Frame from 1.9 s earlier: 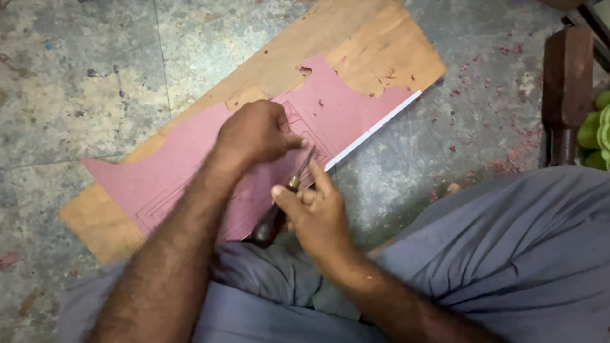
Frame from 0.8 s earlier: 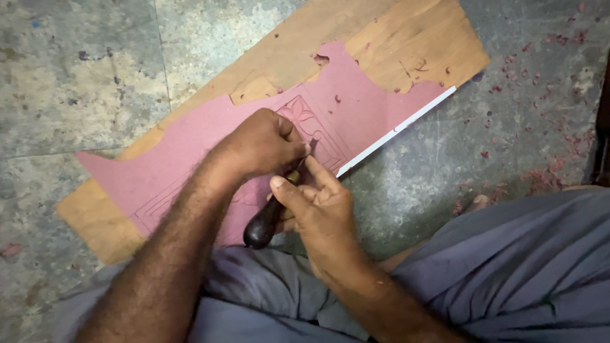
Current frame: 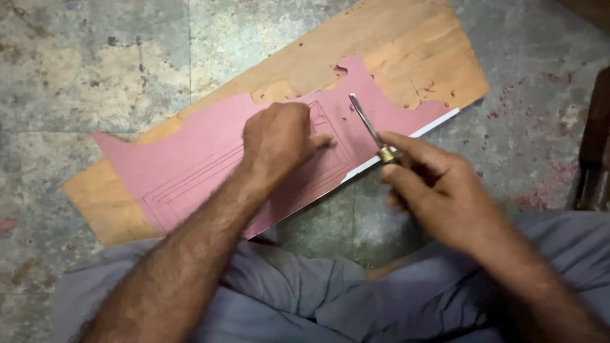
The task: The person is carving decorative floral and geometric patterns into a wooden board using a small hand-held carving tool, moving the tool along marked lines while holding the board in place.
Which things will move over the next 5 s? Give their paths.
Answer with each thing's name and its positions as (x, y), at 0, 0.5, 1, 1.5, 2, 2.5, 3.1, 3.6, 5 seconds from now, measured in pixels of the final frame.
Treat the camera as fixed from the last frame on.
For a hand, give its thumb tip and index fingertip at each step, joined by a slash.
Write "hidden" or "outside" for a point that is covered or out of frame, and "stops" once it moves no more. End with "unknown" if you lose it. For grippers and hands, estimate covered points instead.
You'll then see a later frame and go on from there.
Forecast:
small carving gouge with dark wooden handle: (389, 157) (383, 165) (385, 162) (382, 158) (379, 163) (371, 168) (375, 164) (373, 176) (383, 165)
left hand: (331, 147)/(299, 139) (330, 166)/(283, 121) (342, 157)/(267, 111) (341, 155)/(266, 114) (340, 156)/(264, 111) (335, 156)/(266, 107) (338, 158)/(273, 107) (338, 161)/(275, 107) (350, 158)/(276, 113)
right hand: (383, 169)/(377, 130) (378, 177)/(363, 157) (386, 174)/(374, 159) (376, 164)/(366, 163) (379, 174)/(357, 163) (367, 171)/(351, 154) (367, 171)/(351, 156) (365, 183)/(350, 165) (380, 177)/(365, 165)

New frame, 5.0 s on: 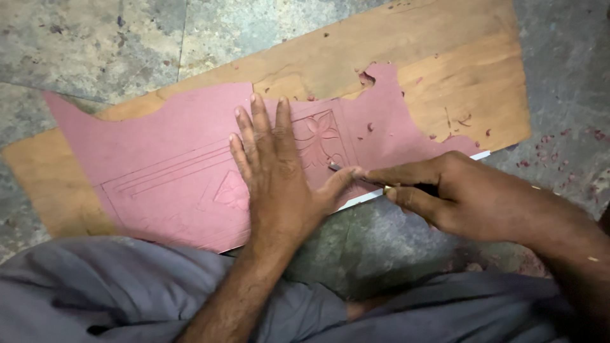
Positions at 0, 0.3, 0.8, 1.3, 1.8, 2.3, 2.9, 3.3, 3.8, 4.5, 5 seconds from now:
small carving gouge with dark wooden handle: (395, 190) (397, 188) (390, 188) (378, 197) (373, 206) (387, 162) (377, 199) (353, 200) (368, 151) (289, 75) (295, 75)
left hand: (358, 175)/(279, 103) (358, 173)/(278, 103) (354, 174)/(273, 99) (352, 173)/(276, 95) (339, 172)/(278, 93) (333, 165)/(275, 93) (342, 174)/(341, 181) (322, 169)/(321, 175) (307, 150)/(317, 117) (296, 92)/(290, 60) (294, 98)/(298, 53)
right hand: (391, 205)/(372, 183) (387, 199)/(373, 182) (380, 201)/(357, 178) (372, 205)/(353, 176) (366, 211)/(353, 175) (376, 164)/(376, 129) (370, 208)/(354, 178) (350, 208)/(335, 173) (375, 173)/(357, 137) (269, 17)/(278, 28) (276, 8)/(294, 39)

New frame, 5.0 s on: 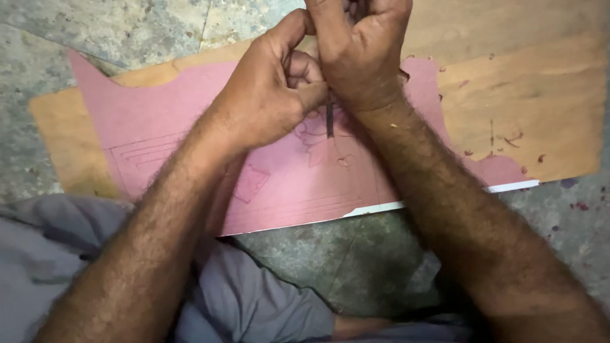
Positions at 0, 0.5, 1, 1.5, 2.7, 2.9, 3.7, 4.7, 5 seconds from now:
small carving gouge with dark wooden handle: (327, 62) (327, 67) (327, 69) (323, 77) (294, 87) (291, 99) (291, 93) (304, 80) (295, 90)
left hand: (322, 88)/(334, 37) (320, 96)/(326, 30) (326, 93)/(330, 47) (333, 108)/(331, 56) (310, 121)/(303, 94) (313, 130)/(303, 108) (314, 123)/(298, 96) (317, 115)/(309, 90) (311, 128)/(303, 97)
right hand: outside/(330, 19) outside/(312, 20) outside/(318, 24) outside/(306, 7) (246, 54)/outside (238, 71)/(238, 11) (245, 63)/(237, 2) (262, 31)/outside (240, 56)/(244, 4)

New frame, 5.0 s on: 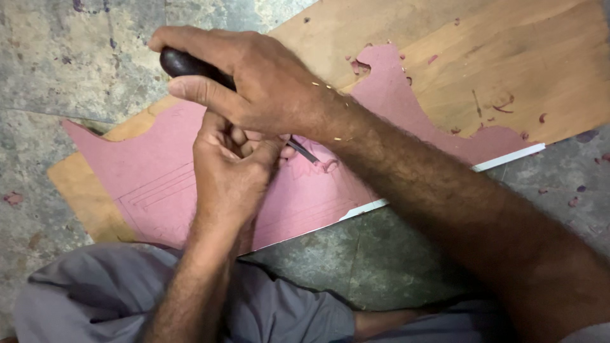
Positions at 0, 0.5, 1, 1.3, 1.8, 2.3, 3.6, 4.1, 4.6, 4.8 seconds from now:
small carving gouge with dark wooden handle: (245, 105) (244, 102) (255, 124) (244, 107) (241, 117) (240, 127) (247, 141) (273, 83) outside (430, 14)
left hand: (275, 136)/(259, 107) (276, 131)/(256, 94) (285, 143)/(267, 125) (278, 131)/(257, 106) (276, 134)/(253, 111) (276, 141)/(254, 129) (277, 150)/(256, 140) (303, 174)/(299, 151) (316, 205)/(311, 146) (325, 200)/(319, 141)
right hand: (175, 93)/(164, 40) (185, 89)/(163, 38) (189, 123)/(165, 71) (186, 87)/(158, 40) (173, 109)/(145, 56) (170, 125)/(144, 72) (175, 144)/(147, 99) (208, 47)/(183, 21) outside (482, 51)/outside

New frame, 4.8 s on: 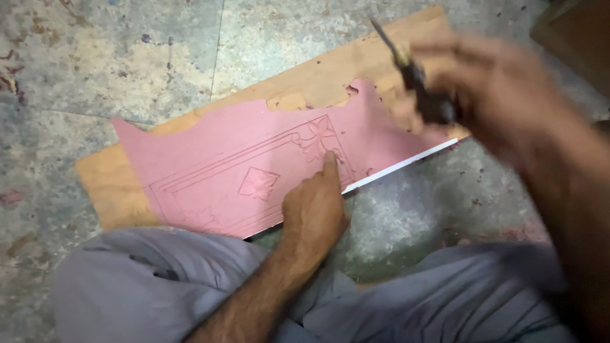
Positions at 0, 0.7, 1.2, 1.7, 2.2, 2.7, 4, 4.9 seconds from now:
small carving gouge with dark wooden handle: (410, 71) (377, 180) (372, 176) (368, 167) (378, 173) (371, 178) (378, 157) (356, 180)
left hand: (331, 196)/(326, 153) (349, 167)/(356, 179) (350, 166)/(354, 178) (340, 163)/(342, 166) (321, 166)/(295, 132) (336, 162)/(320, 171) (328, 157)/(326, 149) (335, 167)/(343, 175)
right hand: (435, 84)/(414, 56) (367, 188)/(357, 161) (362, 179)/(353, 161) (364, 174)/(353, 152) (367, 177)/(358, 159) (362, 183)/(348, 165) (370, 162)/(365, 143) (353, 180)/(341, 168)

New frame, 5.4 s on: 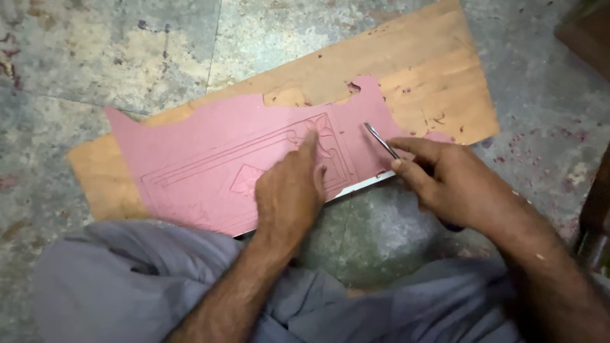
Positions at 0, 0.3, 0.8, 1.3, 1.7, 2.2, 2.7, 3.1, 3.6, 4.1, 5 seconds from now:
small carving gouge with dark wooden handle: (402, 164) (404, 169) (346, 201) (348, 189) (338, 187) (331, 190) (325, 191) (317, 187) (322, 175) (343, 175) (327, 205)
left hand: (323, 169)/(311, 135) (324, 171)/(314, 162) (316, 165)/(312, 166) (321, 161)/(317, 169) (318, 155)/(315, 162) (317, 154)/(314, 160) (317, 155)/(313, 160) (313, 149)/(310, 153) (313, 144)/(309, 146) (317, 154)/(316, 131) (321, 160)/(318, 167)
right hand: (389, 164)/(388, 144) (393, 172)/(390, 151) (337, 203)/(336, 177) (344, 191)/(333, 169) (336, 189)/(326, 166) (328, 187)/(327, 163) (327, 189)/(326, 167) (316, 186)/(321, 161) (325, 171)/(331, 145) (340, 170)/(350, 142) (321, 198)/(324, 167)

